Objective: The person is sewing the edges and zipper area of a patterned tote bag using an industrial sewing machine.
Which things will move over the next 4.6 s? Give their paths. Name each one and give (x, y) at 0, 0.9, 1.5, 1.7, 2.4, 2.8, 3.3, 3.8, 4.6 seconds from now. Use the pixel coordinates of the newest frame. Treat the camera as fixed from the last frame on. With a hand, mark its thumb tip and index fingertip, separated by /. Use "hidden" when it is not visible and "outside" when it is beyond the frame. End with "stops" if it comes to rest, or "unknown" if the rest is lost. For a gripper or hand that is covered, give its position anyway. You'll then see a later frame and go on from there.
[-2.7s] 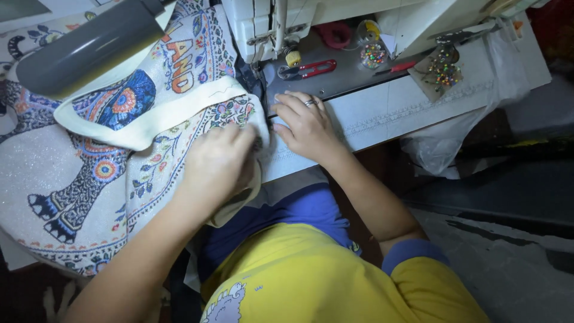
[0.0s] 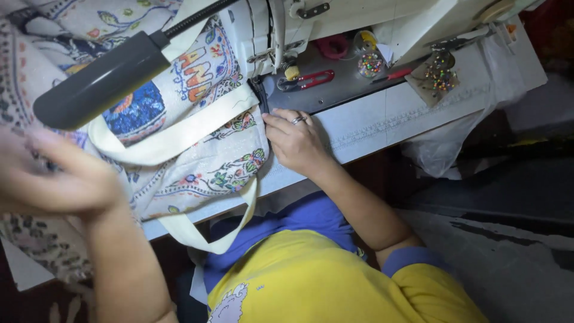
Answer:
right hand: (271, 134)/(266, 135) (272, 129)/(265, 129) (273, 127)/(267, 128) (268, 125)/(264, 116) (268, 128)/(265, 120) (268, 121)/(264, 114) (271, 114)/(263, 103) (277, 125)/(264, 122) (279, 122)/(266, 121)

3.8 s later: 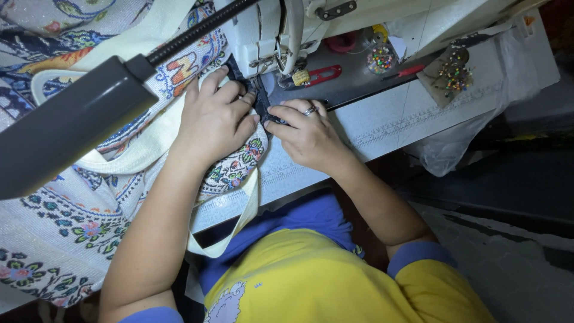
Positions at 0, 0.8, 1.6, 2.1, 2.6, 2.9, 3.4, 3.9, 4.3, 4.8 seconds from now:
patterned elephant tote bag: (117, 144) (118, 150) (113, 148) (113, 146) (108, 145) (109, 143) (109, 139) (110, 138) (106, 138) (86, 141)
left hand: (253, 117)/(250, 101) (252, 117)/(251, 101) (249, 124)/(253, 111) (246, 121)/(253, 107) (240, 110)/(249, 98) (240, 106)/(247, 93) (242, 113)/(250, 102) (243, 116)/(251, 102) (242, 113)/(249, 98) (246, 110)/(244, 84)
right hand: (282, 130)/(267, 127) (284, 127)/(270, 125) (284, 120)/(265, 111) (281, 119)/(264, 107) (440, 87)/(453, 65) (454, 61)/(463, 42) (448, 60)/(442, 62) (452, 59)/(461, 42) (451, 57)/(443, 60) (478, 51)/(509, 24)

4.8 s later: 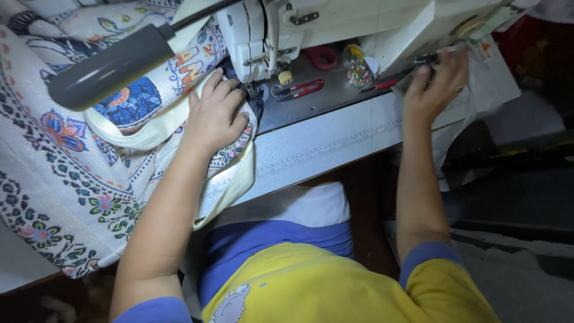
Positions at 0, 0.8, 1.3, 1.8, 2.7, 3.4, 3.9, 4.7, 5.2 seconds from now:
patterned elephant tote bag: (112, 135) (107, 129) (101, 155) (102, 169) (116, 172) (116, 166) stops
red thread snips: (300, 90) (300, 90) (300, 90) (300, 90) (252, 129) (279, 111) (262, 121) (280, 132) (268, 140)
left hand: (244, 114)/(243, 95) (256, 116)/(236, 79) (253, 138)/(230, 101) (247, 151)/(238, 120) (203, 108)/(211, 69) (234, 139)/(232, 128) (236, 143)/(236, 114) (240, 142)/(252, 124) (241, 144)/(253, 121)
right hand: (433, 66)/(454, 45) outside outside (341, 100)/(332, 93) (250, 138)/(241, 122) (275, 109)/(262, 97) (257, 128)/(249, 120) (279, 139)/(280, 133) (264, 142)/(266, 147)

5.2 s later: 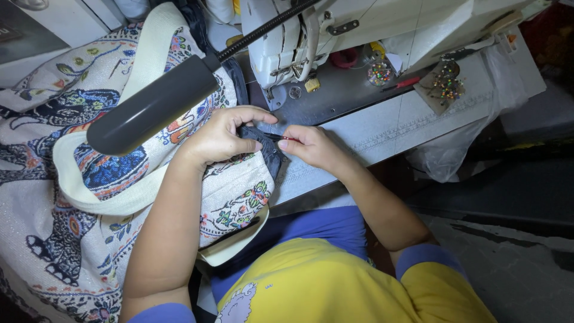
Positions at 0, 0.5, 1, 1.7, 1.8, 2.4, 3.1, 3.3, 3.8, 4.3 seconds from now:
patterned elephant tote bag: (126, 170) (127, 167) (123, 172) (111, 169) stops
red thread snips: (285, 139) (284, 128) (277, 117) (335, 97) (338, 90) (344, 78) stops
left hand: (261, 147)/(274, 122) (250, 107)/(257, 101) (249, 103)/(256, 96) (289, 155)/(297, 154) (312, 187)/(324, 160) (285, 216)/(262, 173) (238, 159)/(225, 147) (232, 163)/(229, 159) (215, 160)/(215, 163) (212, 159)/(215, 161)
right hand: (282, 142)/(283, 147) (278, 132)/(282, 132) (272, 122)/(276, 120) (334, 109)/(340, 95) (334, 104)/(339, 85) (268, 95)/(272, 94) (312, 86)/(317, 82) (299, 95)/(296, 82) (287, 104)/(287, 102) (277, 103)/(275, 87)

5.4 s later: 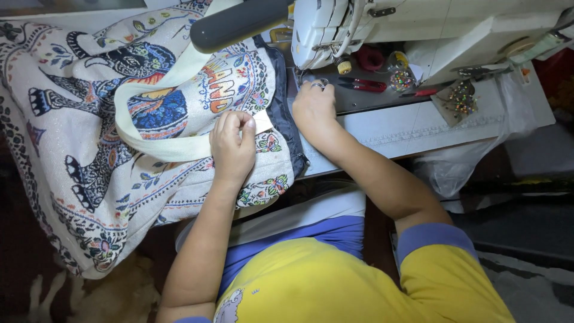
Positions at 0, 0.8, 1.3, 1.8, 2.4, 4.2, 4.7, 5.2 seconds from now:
patterned elephant tote bag: (148, 130) (148, 130) (154, 128) (149, 130) (126, 149) (24, 218) (69, 260) (110, 298)
red thread snips: (363, 85) (355, 82) (362, 124) (364, 139) hidden hidden hidden hidden
left hand: (250, 121)/(251, 124) (225, 119)/(232, 125) (315, 207)/(311, 189) (251, 165)/(247, 148) (51, 236)/(32, 219) unknown
right hand: (306, 88)/(306, 89) (353, 95)/(358, 84) (357, 127)/(356, 114) (380, 140)/(369, 130) outside (176, 123)/(145, 95) (421, 237)/(413, 225) (222, 304)/(222, 295)

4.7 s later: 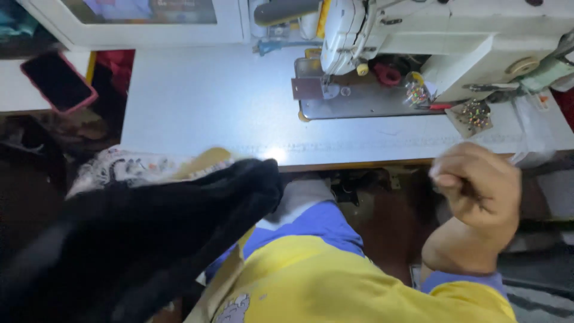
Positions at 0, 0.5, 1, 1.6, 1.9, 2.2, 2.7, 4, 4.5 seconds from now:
patterned elephant tote bag: (127, 194) (161, 226) (260, 140) (267, 135) (272, 119) (258, 130) (262, 130) (264, 121) (263, 124)
right hand: (417, 182)/(413, 178) (240, 232)/(241, 226) (393, 160)/(389, 152) (349, 132)/(332, 110) (361, 123)/(353, 115) (367, 96)/(365, 96) (361, 112)/(360, 108) (351, 99)/(347, 102) (387, 92)/(384, 100)

